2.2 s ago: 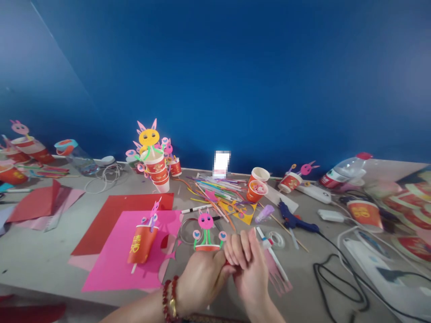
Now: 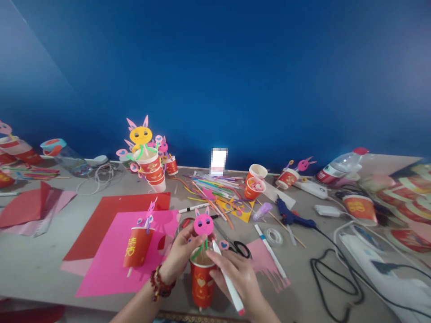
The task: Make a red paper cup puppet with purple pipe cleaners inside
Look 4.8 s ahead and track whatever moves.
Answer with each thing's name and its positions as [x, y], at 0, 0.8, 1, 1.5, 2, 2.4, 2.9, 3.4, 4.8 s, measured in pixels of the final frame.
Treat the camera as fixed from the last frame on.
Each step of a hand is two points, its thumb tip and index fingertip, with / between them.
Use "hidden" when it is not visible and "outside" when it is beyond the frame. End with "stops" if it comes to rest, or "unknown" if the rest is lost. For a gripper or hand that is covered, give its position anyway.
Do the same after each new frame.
white marker with red end: [228, 280] [239, 252] [239, 252] [239, 252] [240, 251] [246, 257] [232, 261] stops
left hand: [207, 234]/[210, 228] [211, 236]/[213, 231] [212, 235]/[214, 231] [212, 236]/[213, 232] [211, 236]/[212, 233] [212, 235]/[214, 235] [213, 237]/[213, 241] stops
right hand: [215, 267]/[207, 253] [224, 238]/[221, 242] [223, 238]/[221, 241] [225, 237]/[222, 241] [226, 236]/[223, 239] [228, 241]/[227, 243] [218, 242]/[217, 248] stops

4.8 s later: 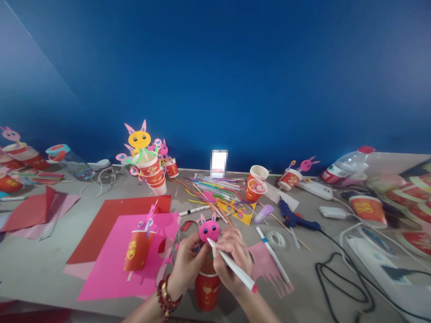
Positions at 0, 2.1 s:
white marker with red end: [232, 265] [238, 258]
red cup puppet with pink head and green arms: [207, 269] [106, 174]
left hand: [212, 241]/[214, 242] [123, 173]/[114, 169]
right hand: [220, 247]/[218, 252] [223, 252]/[226, 234]

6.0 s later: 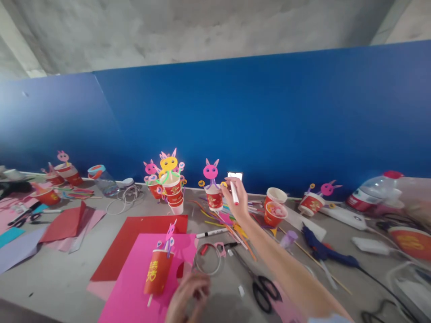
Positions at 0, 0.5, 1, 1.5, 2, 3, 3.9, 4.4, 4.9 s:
white marker with red end: [234, 192] [282, 319] [272, 306] [261, 296] [262, 303] [265, 305] [267, 306] [266, 305] [267, 313]
red cup puppet with purple arms and yellow hands: [213, 190] [234, 308] [233, 309] [233, 309] [234, 313] [235, 314] stops
left hand: [203, 290]/[208, 276] [231, 271]/[232, 270] [232, 268]/[234, 277] [231, 269]/[230, 274] [231, 272]/[231, 278] [232, 273]/[232, 278] [231, 274]/[231, 279] [231, 274]/[230, 280] [231, 276]/[232, 283]
right hand: [223, 188]/[225, 182] [254, 297]/[255, 287] [253, 284]/[249, 273] [245, 280]/[242, 282] [244, 282]/[241, 284] [249, 283]/[244, 285] [249, 282]/[246, 287] [249, 282]/[246, 286] [248, 288]/[246, 292]

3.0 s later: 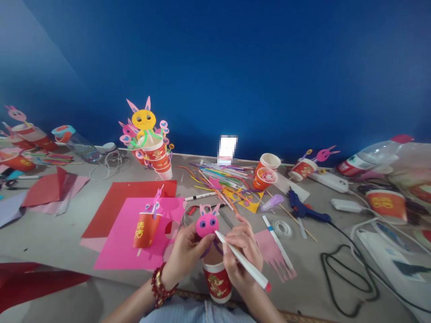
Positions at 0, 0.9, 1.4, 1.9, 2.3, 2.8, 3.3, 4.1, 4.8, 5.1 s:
white marker with red end: [242, 260] [244, 261] [243, 260] [244, 268] [236, 268] [235, 265] [237, 267] [234, 264] [245, 263] [242, 260]
red cup puppet with purple arms and yellow hands: [215, 261] [215, 260] [216, 261] [215, 263] [214, 264] [214, 264] [215, 264] [214, 264] [214, 260] [218, 250]
left hand: [214, 232]/[214, 236] [213, 233]/[214, 236] [214, 234]/[213, 237] [214, 235]/[214, 240] [214, 235]/[216, 241] [213, 235]/[212, 243] [213, 235]/[213, 243] [213, 236]/[212, 243] [213, 230]/[217, 233] [203, 230]/[201, 207]
right hand: [229, 242]/[225, 245] [230, 241]/[226, 246] [230, 240]/[226, 245] [229, 247]/[225, 251] [223, 247]/[217, 252] [221, 245]/[217, 251] [223, 245]/[218, 252] [221, 245]/[216, 249] [225, 272]/[236, 233] [222, 259]/[234, 233]

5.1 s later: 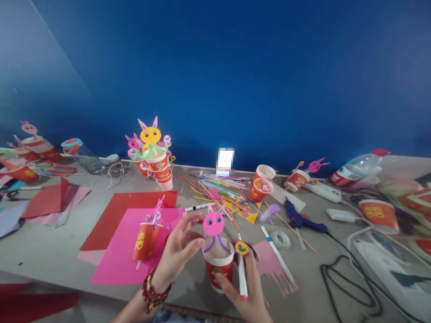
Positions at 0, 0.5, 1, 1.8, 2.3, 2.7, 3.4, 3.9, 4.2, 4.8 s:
white marker with red end: [242, 270] [237, 252] [243, 245] [241, 241] [240, 240] [239, 240] [235, 243] [249, 258] [245, 255] [233, 248]
red cup puppet with purple arms and yellow hands: [218, 257] [218, 235] [197, 162] [186, 160] stops
red cup puppet with purple arms and pink hands: [147, 236] [147, 236] [147, 236] [147, 236] [147, 236] [147, 236] [145, 235] [210, 246] [214, 229] [208, 245]
left hand: [203, 238]/[201, 216] [213, 259]/[209, 227] [201, 175]/[193, 166] [189, 168]/[184, 165] [191, 170]/[186, 166] unknown
right hand: [222, 269]/[233, 242] [214, 249]/[232, 224] [228, 237]/[237, 219] [228, 234]/[231, 218] [229, 233]/[230, 218] [228, 232]/[229, 218] [223, 236]/[222, 223] [232, 267]/[243, 232] [225, 256]/[244, 225] [219, 251]/[228, 224]

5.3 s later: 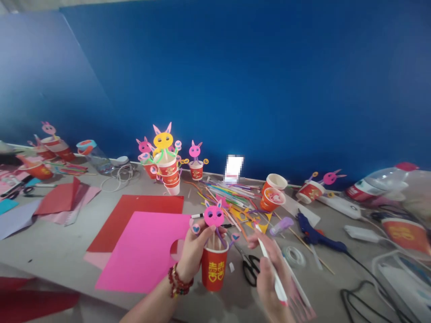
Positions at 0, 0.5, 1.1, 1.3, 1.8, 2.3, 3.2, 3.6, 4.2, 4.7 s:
white marker with red end: [272, 269] [249, 252] [244, 256] stops
right hand: [261, 254]/[251, 235] [235, 239]/[233, 238] [232, 240]/[230, 243] [232, 239]/[230, 242] stops

